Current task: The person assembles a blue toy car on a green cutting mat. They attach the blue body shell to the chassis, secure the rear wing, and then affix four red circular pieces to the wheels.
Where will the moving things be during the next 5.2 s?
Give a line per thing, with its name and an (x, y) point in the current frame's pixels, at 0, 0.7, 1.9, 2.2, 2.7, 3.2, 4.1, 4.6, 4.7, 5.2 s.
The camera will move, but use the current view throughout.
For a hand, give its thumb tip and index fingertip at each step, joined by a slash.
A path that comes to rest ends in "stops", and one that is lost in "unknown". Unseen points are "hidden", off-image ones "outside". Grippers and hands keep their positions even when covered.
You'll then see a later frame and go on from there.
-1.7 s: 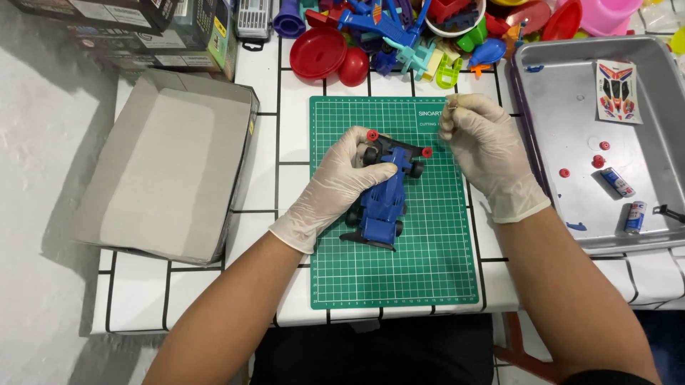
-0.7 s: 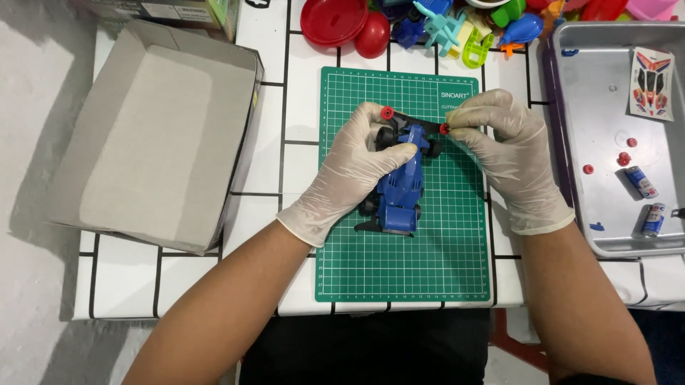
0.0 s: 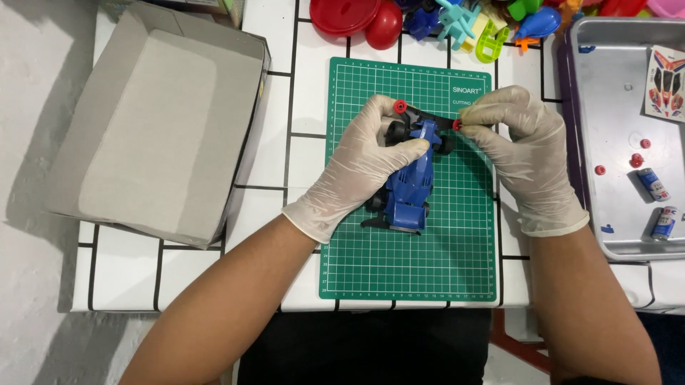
right hand: (460, 127)/(464, 123) (459, 128)/(466, 129) (461, 125)/(466, 131) (459, 127)/(467, 128) (461, 134)/(468, 130) (469, 130)/(474, 127) (446, 166)/(441, 153) (445, 155)/(446, 151) (450, 142)/(453, 138) (458, 119)/(463, 115)

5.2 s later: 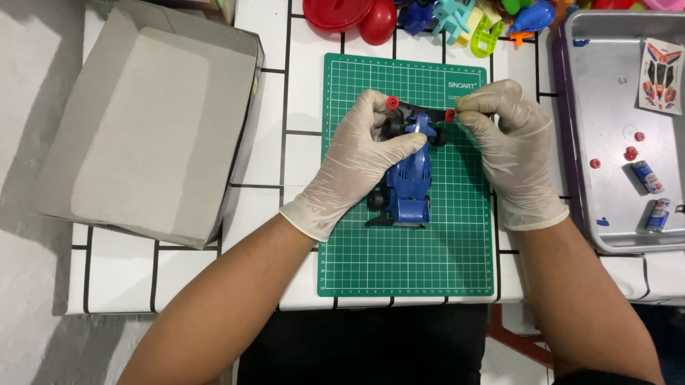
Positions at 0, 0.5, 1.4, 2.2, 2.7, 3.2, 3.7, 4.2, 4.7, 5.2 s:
small metal screw: (455, 111) hidden hidden hidden hidden hidden hidden hidden (460, 114) (445, 128)
left hand: (430, 139)/(403, 111) (425, 139)/(400, 119) (425, 137)/(400, 117) (425, 137)/(400, 117) (425, 137)/(400, 119) (425, 140)/(400, 118) (424, 140)/(400, 118) (423, 137)/(399, 116) (422, 129)/(402, 110) (409, 139)/(355, 76)
right hand: (453, 112)/(458, 109) (455, 110)/(457, 110) (452, 111)/(453, 109) (454, 109)/(454, 110) (457, 107)/(453, 105) (450, 110)/(454, 105) (444, 112)/(452, 113) (468, 105)/(465, 110) (451, 117)/(461, 111) (441, 126)/(447, 122)

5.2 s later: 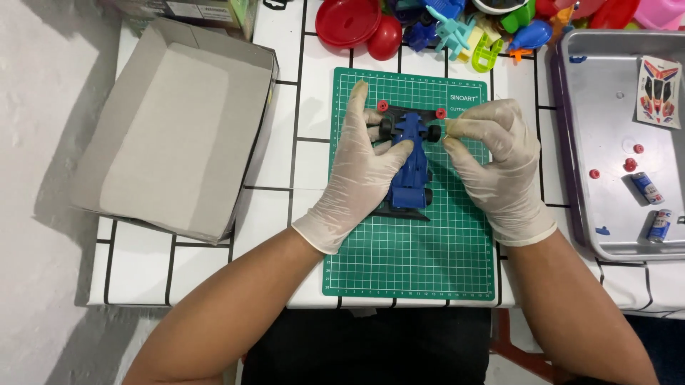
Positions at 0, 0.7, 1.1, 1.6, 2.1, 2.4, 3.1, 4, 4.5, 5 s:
blue toy car: (409, 163) (417, 191) (417, 191) (417, 191) (416, 192) (417, 194) (419, 198) stops
small metal screw: (445, 136) (431, 140) hidden hidden hidden hidden (446, 138) (446, 139) hidden hidden
left hand: (411, 146)/(362, 87) (438, 163)/(429, 138) (431, 150)/(430, 147) (432, 148)/(432, 149) (436, 157)/(440, 137) (433, 157)/(436, 140) (439, 151)/(439, 136) (439, 153)/(436, 142) stops
right hand: (441, 134)/(447, 130) (433, 144)/(436, 139) (431, 145)/(431, 142) (432, 152)/(435, 143) (460, 137)/(465, 131) (454, 143)/(455, 133) (449, 137)/(447, 132) (446, 139)/(445, 132) (444, 142)/(445, 138) (444, 140)/(445, 143)

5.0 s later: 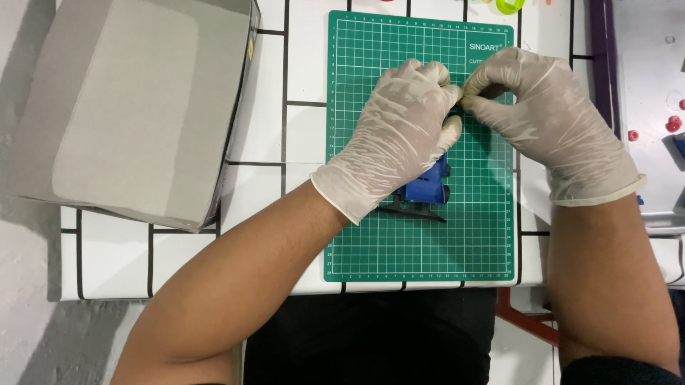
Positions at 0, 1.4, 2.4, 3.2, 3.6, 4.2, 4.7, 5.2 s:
blue toy car: (432, 171) (431, 170) (431, 165) (420, 161) stops
small metal screw: hidden hidden hidden hidden hidden outside (552, 90) (396, 85)
left hand: (456, 121)/(450, 104) (456, 121)/(451, 104) (457, 125)/(459, 81) (486, 96)/(496, 82) (473, 74)/(489, 60) (457, 65)/(470, 50) (389, 62)/(391, 58) (387, 94)/(382, 88)
right hand: (463, 99)/(464, 102) (467, 100)/(467, 95) (463, 100)/(471, 104) outside outside/(669, 126) outside (467, 70)/(468, 69) (394, 82)/(392, 84)

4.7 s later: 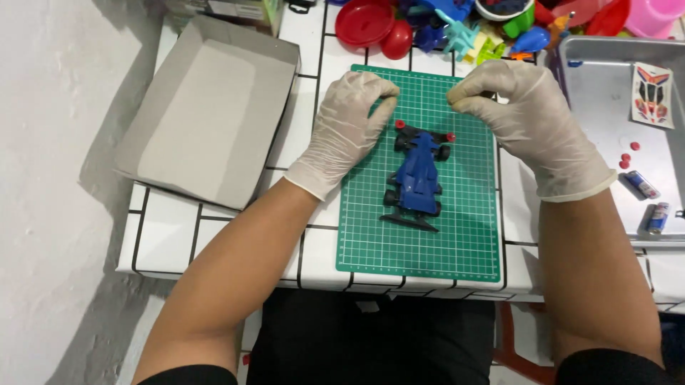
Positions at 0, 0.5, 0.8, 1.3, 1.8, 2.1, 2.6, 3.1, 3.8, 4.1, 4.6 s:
small metal screw: (520, 124) (400, 116) (397, 120) (396, 121) (398, 123) (399, 124) (400, 126) (401, 125) (401, 125) (401, 125) hidden
left hand: (395, 97)/(397, 95) (393, 125)/(389, 120) (394, 134)/(390, 120) (396, 132)/(390, 120) (392, 134)/(389, 123) (399, 141)/(392, 122) (401, 139)/(394, 121) stops
right hand: (451, 103)/(452, 102) (398, 112)/(397, 114) (398, 116)/(396, 115) (399, 117)/(395, 120) (398, 122)/(403, 119) (405, 123)/(400, 117) (404, 124)/(399, 119) (398, 122)/(396, 119) (402, 123)/(399, 117) (409, 118)/(407, 113) (398, 123)/(394, 117)

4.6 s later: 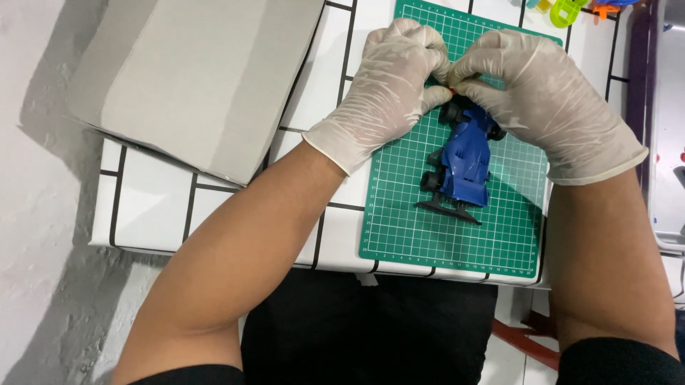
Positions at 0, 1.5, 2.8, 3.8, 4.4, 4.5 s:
left hand: (452, 102)/(442, 78) (452, 107)/(446, 83) (449, 107)/(446, 83) (448, 108)/(441, 85) (450, 109)/(451, 90) (452, 107)/(454, 88)
right hand: (454, 86)/(449, 78) (457, 87)/(455, 88) (463, 84)/(455, 82) (457, 91)/(455, 86) (508, 44)/(513, 59) (511, 39)/(523, 65)

